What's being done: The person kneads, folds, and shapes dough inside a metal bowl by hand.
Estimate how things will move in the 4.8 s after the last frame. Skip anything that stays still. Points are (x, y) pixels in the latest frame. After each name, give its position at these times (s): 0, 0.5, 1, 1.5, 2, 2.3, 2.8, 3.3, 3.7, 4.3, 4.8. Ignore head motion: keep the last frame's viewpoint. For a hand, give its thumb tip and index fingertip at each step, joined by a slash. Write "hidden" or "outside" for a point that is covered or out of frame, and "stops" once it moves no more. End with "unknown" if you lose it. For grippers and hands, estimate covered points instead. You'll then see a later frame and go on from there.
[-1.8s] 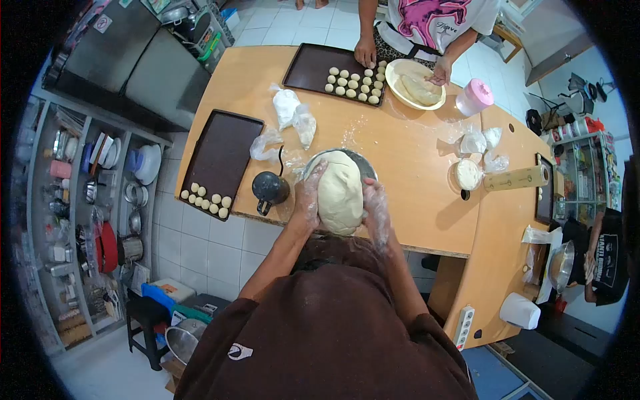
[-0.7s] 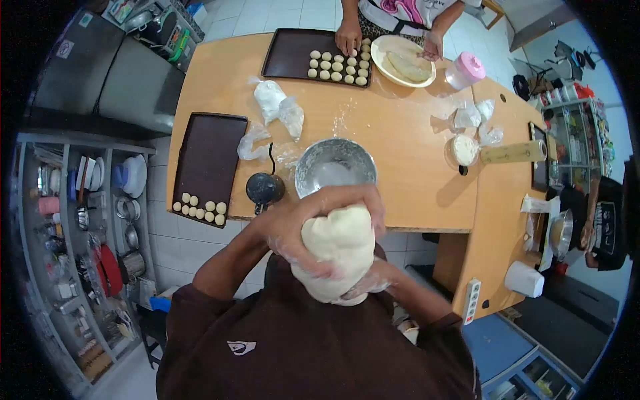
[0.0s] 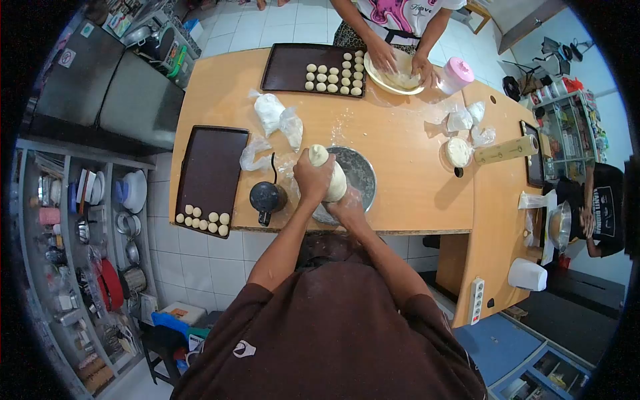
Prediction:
large lump of white dough: (329, 176) (339, 193) (335, 209) (333, 168) (353, 190) (354, 197) (339, 189) (333, 182) (328, 181) (334, 180) (347, 195)
left hand: (333, 157)/(319, 157) (284, 141)/(353, 138) (349, 210)/(357, 180) (344, 158)/(326, 149) (291, 133)/(343, 141) (358, 150)/(385, 143) (342, 148)/(331, 148) (336, 159)/(318, 152) (327, 160)/(309, 155) (340, 165)/(320, 165) (351, 183)/(343, 179)
right hand: (324, 201)/(332, 182) (359, 223)/(314, 215) (336, 287)/(313, 233) (314, 199)/(327, 186) (371, 209)/(322, 202) (377, 214)/(326, 208) (335, 216)/(330, 203) (325, 212)/(335, 191) (330, 208)/(344, 180) (342, 197)/(346, 171) (373, 179)/(375, 172)

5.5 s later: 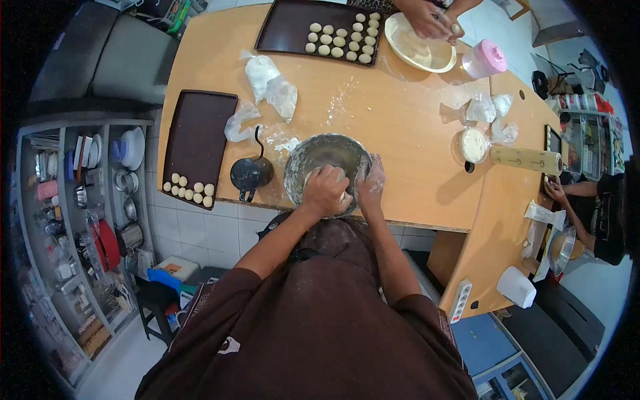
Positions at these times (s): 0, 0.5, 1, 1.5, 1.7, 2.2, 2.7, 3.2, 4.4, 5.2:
large lump of white dough: (331, 190) (324, 173) (325, 171) (325, 178) (319, 181) (328, 181) (330, 179) (330, 178) (320, 186) (321, 184)
metal mixing bowl: (327, 175) (328, 168) (326, 168) (327, 180) (327, 180) (327, 180) (327, 180) (327, 180) (328, 188) (323, 192)
left hand: (347, 197)/(342, 187) (349, 180)/(344, 171) (350, 176)/(347, 159) (304, 146)/(321, 138) (309, 168)/(304, 149) (342, 199)/(322, 157) (334, 192)/(324, 158) (338, 191)/(326, 155) (314, 220)/(299, 184) (308, 214)/(294, 177)
right hand: (365, 162)/(366, 160) (362, 152)/(366, 150) (364, 148)/(365, 146) (364, 154)/(373, 144) (324, 160)/(333, 145) (329, 153)/(338, 158) (333, 162)/(337, 161) (337, 156)/(340, 160) (317, 210)/(320, 167) (322, 187)/(326, 160)

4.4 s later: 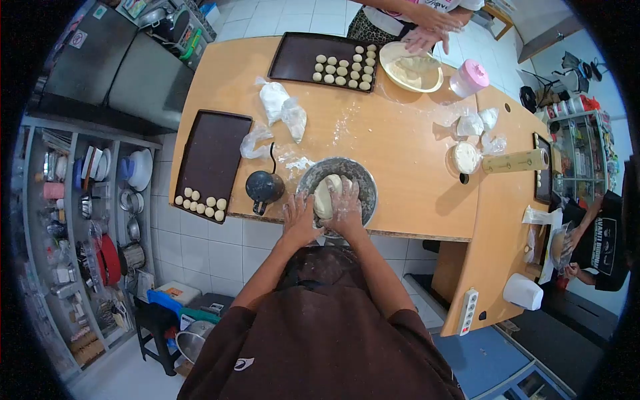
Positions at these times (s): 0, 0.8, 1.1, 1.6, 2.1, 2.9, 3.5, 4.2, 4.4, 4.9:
large lump of white dough: (329, 197) (330, 196) (327, 191) (327, 190) (332, 170) (336, 182) (316, 181) (326, 195) (338, 188) (327, 194)
left hand: (324, 230)/(309, 197) (317, 225)/(304, 191) (315, 222)/(305, 190) (326, 182)/(326, 170) (325, 148)/(332, 143) (304, 150)/(319, 147) (319, 152)/(322, 151) (292, 150)/(305, 159) (304, 168)/(315, 173) (316, 168)/(322, 171)
right hand: (326, 221)/(329, 180) (330, 199)/(334, 175) (326, 193)/(338, 175) (319, 216)/(340, 190) (339, 201)/(398, 168) (349, 155)/(366, 159) (350, 159)/(346, 158) (339, 172)/(337, 174) (353, 170)/(349, 173) (342, 170)/(337, 172)

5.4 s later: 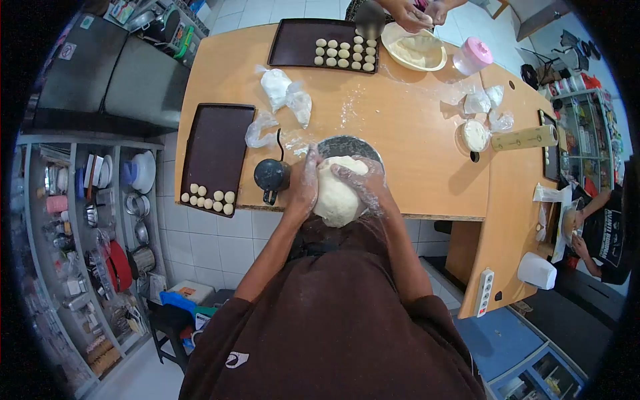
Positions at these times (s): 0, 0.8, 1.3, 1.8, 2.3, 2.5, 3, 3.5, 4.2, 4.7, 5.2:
left hand: (308, 149)/(322, 160) (331, 162)/(338, 165) (333, 173)/(334, 175) (320, 164)/(333, 168) (319, 164)/(327, 180) (301, 151)/(329, 171) (332, 169)/(332, 166) (312, 162)/(322, 169) (334, 168)/(338, 172) (308, 150)/(325, 156) (337, 165)/(334, 172)
right hand: (338, 168)/(342, 166) (376, 162)/(374, 155) (330, 171)/(336, 175) (339, 165)/(347, 174) (312, 193)/(334, 170) (326, 174)/(344, 169) (351, 158)/(352, 164) (326, 179)/(334, 174) (360, 153)/(349, 162) (382, 152)/(357, 157) (351, 167)/(348, 168)

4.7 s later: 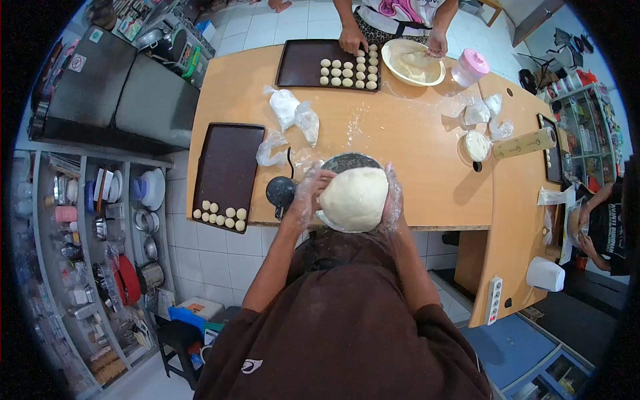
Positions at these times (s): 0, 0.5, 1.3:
large lump of white dough: (355, 199) (344, 207) (348, 204)
left hand: (318, 167)/(334, 172) (346, 180)/(343, 187) (345, 186)/(345, 179)
right hand: (388, 166)/(365, 172) (359, 181)/(356, 183) (374, 178)/(361, 181)

